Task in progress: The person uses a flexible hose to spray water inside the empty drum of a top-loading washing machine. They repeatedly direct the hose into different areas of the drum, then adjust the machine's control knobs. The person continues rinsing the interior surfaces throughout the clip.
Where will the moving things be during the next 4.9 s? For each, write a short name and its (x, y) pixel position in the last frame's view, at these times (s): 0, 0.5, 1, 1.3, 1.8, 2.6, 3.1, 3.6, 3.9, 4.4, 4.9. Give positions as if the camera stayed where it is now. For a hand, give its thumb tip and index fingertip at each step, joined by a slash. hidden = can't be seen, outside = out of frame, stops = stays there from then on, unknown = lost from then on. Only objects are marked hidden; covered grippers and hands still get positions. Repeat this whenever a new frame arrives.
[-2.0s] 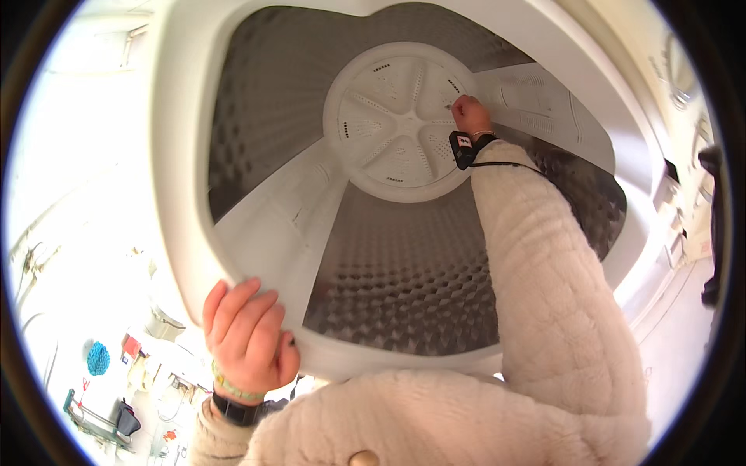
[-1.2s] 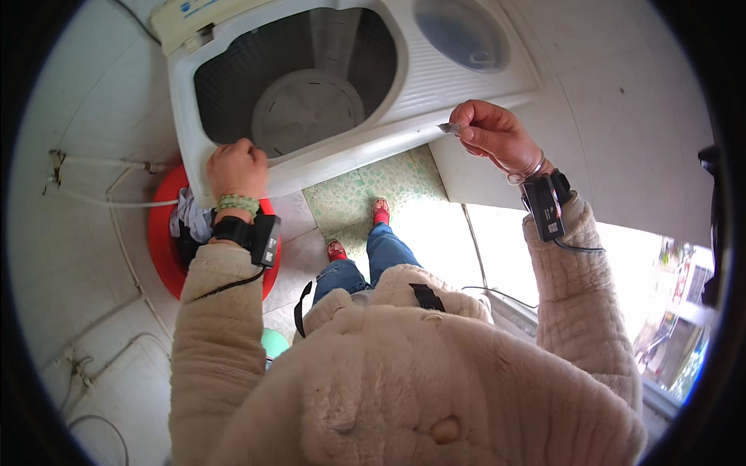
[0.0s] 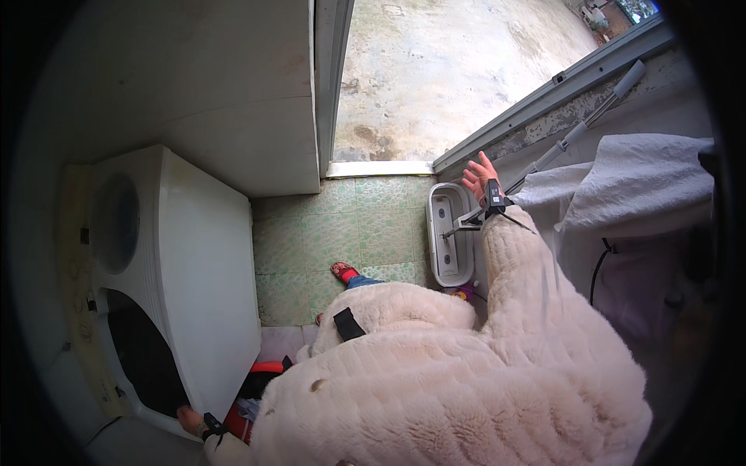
white corrugated flexible hose: (230, 461) (230, 461) (230, 461) (230, 461) (230, 461) (237, 460) (203, 463) outside outside outside (197, 460)
left hand: (182, 407)/(185, 408) (192, 403)/(192, 402) (190, 412)/(180, 410) outside outside (234, 464)/(236, 463) (209, 452)/(207, 453) (188, 447)/(184, 448) outside outside outside
right hand: (468, 162)/(473, 160) (295, 213)/(288, 211) (170, 302)/(162, 305) (172, 297)/(167, 300) (177, 280)/(175, 284) (180, 279)/(177, 281) (171, 297)/(170, 300) (165, 334)/(164, 334) (164, 360)/(156, 361) outside (157, 422)/(152, 423)

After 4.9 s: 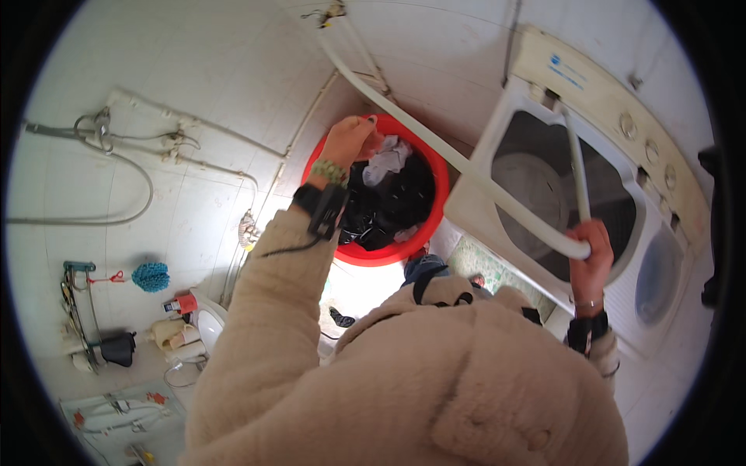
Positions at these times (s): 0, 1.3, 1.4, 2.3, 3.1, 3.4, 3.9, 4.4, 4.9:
white corrugated flexible hose: (472, 172) (439, 215) (445, 225) (427, 318) (318, 310) (345, 314) (414, 314) (385, 320) (374, 326)
left hand: (369, 122)/(376, 129) (454, 207)/(492, 176) (473, 280)/(508, 257) (425, 330)/(456, 324) (332, 327)/(349, 310) (362, 328)/(382, 309) (422, 331)/(444, 321) (393, 331)/(416, 324) (384, 336)/(404, 330)
right hand: (570, 236)/(579, 239) (506, 265)/(520, 267) (502, 262)/(513, 256) (538, 320)/(555, 320) (435, 236)/(443, 225) (475, 227)/(486, 211) (557, 332)/(572, 333) (528, 315)/(539, 314) (514, 303)/(525, 295)

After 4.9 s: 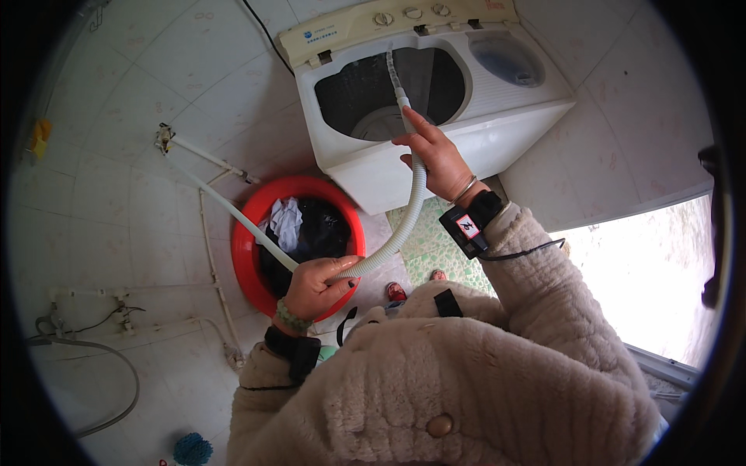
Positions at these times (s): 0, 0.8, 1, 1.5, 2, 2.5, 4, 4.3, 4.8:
white corrugated flexible hose: (332, 277) (330, 280) (329, 281) (342, 257) (332, 260) (331, 259) (350, 279) stops
left hand: (351, 280)/(357, 257) (354, 289)/(360, 267) (351, 287)/(359, 265) (360, 264)/(367, 244) (349, 268)/(358, 246) (347, 267)/(356, 247) (372, 289)/(383, 263) (374, 289)/(388, 266) (373, 282)/(387, 257)
right hand: (405, 159)/(398, 142) (396, 183)/(382, 168) (396, 192)/(386, 175) (463, 173)/(471, 153) (438, 166)/(448, 142) (445, 168)/(455, 148) (467, 191)/(468, 180) (457, 200)/(449, 184) (465, 189)/(463, 174)

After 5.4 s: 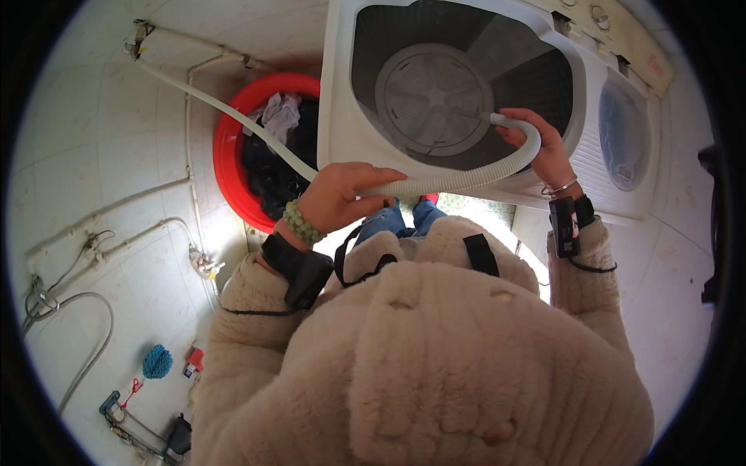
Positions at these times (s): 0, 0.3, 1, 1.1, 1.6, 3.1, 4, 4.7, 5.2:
white corrugated flexible hose: (356, 190) (355, 191) (346, 185) (339, 174) (349, 154) (355, 153) (357, 154) (357, 156) (353, 146)
left hand: (387, 204)/(402, 178) (383, 202)/(396, 179) (375, 200)/(389, 175) (366, 188)/(381, 162) (370, 162)/(376, 144) (393, 166)/(382, 150) (395, 165)/(383, 148) (394, 165)/(383, 148) (383, 145)/(380, 122)
right hand: (506, 133)/(500, 114) (505, 138)/(501, 128) (507, 110)/(505, 79) (512, 100)/(518, 73) (510, 156)/(513, 148) (508, 106)/(510, 86) (494, 113)/(496, 95) (497, 115)/(495, 94) (492, 127)/(500, 131)

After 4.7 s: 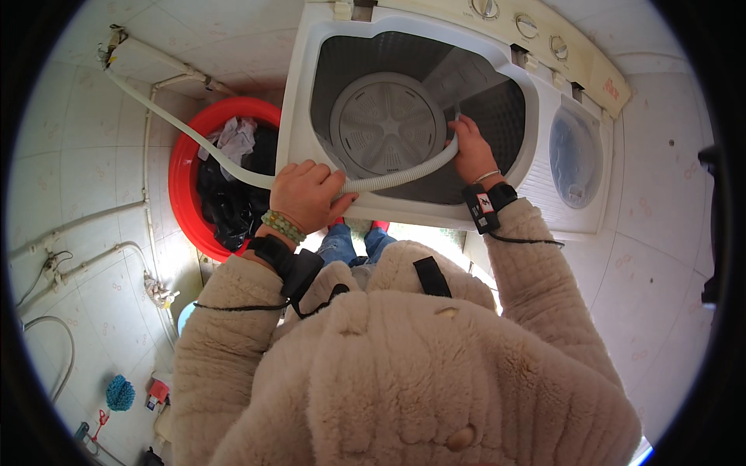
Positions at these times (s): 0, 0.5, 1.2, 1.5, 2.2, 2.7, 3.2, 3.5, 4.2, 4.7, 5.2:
white corrugated flexible hose: (312, 186) (309, 177) (301, 178) (300, 177) (294, 181) (291, 199) (287, 207) (302, 183) stops
left hand: (349, 197)/(339, 181) (339, 178)/(337, 155) (321, 180)/(326, 155) (317, 178)/(323, 155) (319, 181)/(335, 152) (319, 190)/(344, 160) (320, 192)/(342, 163) (317, 189)/(338, 158) (312, 186)/(334, 156) (316, 187)/(337, 156) (318, 189)/(341, 157)
right hand: (451, 144)/(450, 124) (445, 156)/(453, 160) (412, 127)/(403, 133) (409, 126)/(401, 128) (397, 132)/(397, 134) (359, 154)/(361, 156) (359, 167)/(359, 167) (348, 187)/(349, 189) stops

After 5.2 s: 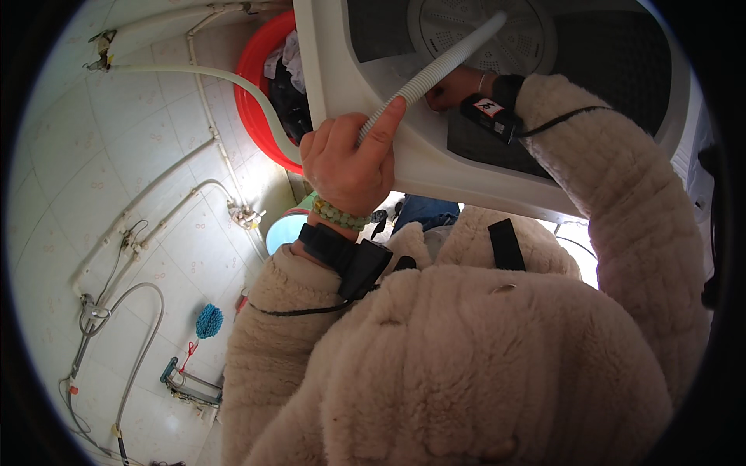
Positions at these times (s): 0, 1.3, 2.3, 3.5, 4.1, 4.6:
white corrugated flexible hose: (350, 140) (348, 132) (401, 116) (364, 134) (366, 132) (362, 127)
left hand: (376, 140)/(401, 101) (377, 128)/(401, 96) (442, 138)/(459, 109) (414, 138)/(401, 125) (414, 133)/(400, 122) (411, 125)/(395, 113)
right hand: (434, 110)/(433, 108) (460, 91)/(457, 89) (533, 101)/(529, 85) (635, 99)/(633, 96) (626, 127)/(629, 125) (625, 125)/(626, 121)

